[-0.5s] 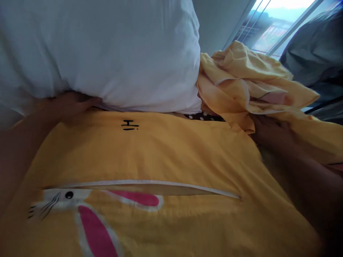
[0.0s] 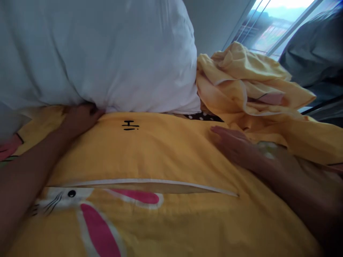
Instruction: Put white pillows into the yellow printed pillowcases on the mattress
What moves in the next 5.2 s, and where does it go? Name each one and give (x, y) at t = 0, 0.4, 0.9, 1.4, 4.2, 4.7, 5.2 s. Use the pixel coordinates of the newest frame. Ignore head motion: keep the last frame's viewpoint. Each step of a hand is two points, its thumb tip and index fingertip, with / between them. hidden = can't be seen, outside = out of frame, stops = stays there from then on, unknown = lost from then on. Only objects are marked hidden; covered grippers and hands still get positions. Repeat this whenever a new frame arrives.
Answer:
yellow pillowcase with rabbit print: (150, 196) (147, 197) (140, 202) (140, 199) hidden hidden (133, 250)
left hand: (103, 110)/(96, 113) (82, 116)/(76, 110) (117, 126)/(118, 121) (107, 128)/(113, 120) unknown
right hand: (218, 142)/(209, 131) (212, 125)/(208, 122) (146, 126)/(142, 126) (162, 120)/(161, 117) unknown

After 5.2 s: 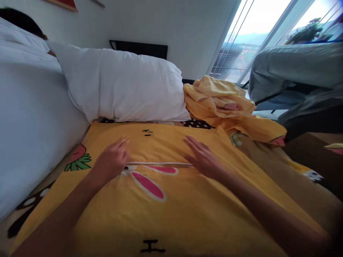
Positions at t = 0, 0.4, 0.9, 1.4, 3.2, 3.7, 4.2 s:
yellow pillowcase with rabbit print: (158, 189) (159, 184) (158, 184) (156, 183) outside stops
white pillow: (126, 86) (126, 86) (126, 86) (126, 86) hidden (191, 176) (261, 197)
left hand: (128, 154)/(130, 142) (101, 133)/(98, 129) stops
right hand: (185, 157)/(182, 142) (206, 136)/(205, 131) (221, 160)/(213, 149) (230, 148)/(225, 140) unknown

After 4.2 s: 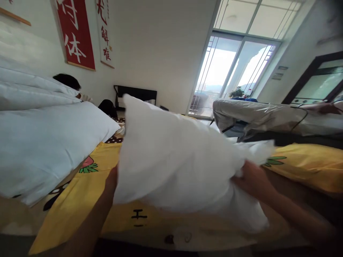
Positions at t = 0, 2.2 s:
white pillow: (185, 164) (249, 190)
right hand: (234, 170)/(229, 155) (169, 186)/(178, 164)

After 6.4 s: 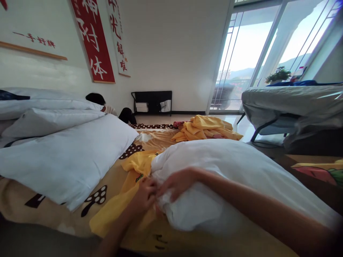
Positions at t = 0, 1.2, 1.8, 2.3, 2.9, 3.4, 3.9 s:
yellow pillowcase with rabbit print: (131, 196) (136, 199) (135, 210) (145, 200) (155, 201) (161, 214) (153, 216)
white pillow: hidden (243, 200) (236, 187) (239, 173) (237, 171) (240, 182) (235, 184)
left hand: (155, 196)/(157, 199) (158, 166)/(159, 164) (162, 169)/(161, 171) (165, 203)/(162, 205) (179, 217)/(170, 218) (168, 201)/(165, 201) (172, 200)/(167, 198)

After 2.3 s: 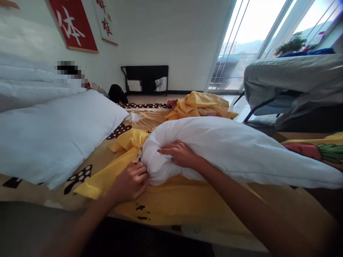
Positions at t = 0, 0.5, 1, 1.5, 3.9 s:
yellow pillowcase with rabbit print: (126, 178) (136, 179) (141, 191) (133, 194) (121, 181)
white pillow: (228, 150) (226, 147) (227, 158) (222, 160) hidden
left hand: (147, 180)/(145, 182) (160, 193)/(151, 194) (150, 179)/(146, 179) (155, 177)/(149, 176) (167, 146)/(167, 145)
right hand: (171, 154)/(158, 153) (162, 150)/(153, 149) (166, 178)/(166, 178) (161, 191)/(155, 193) unknown

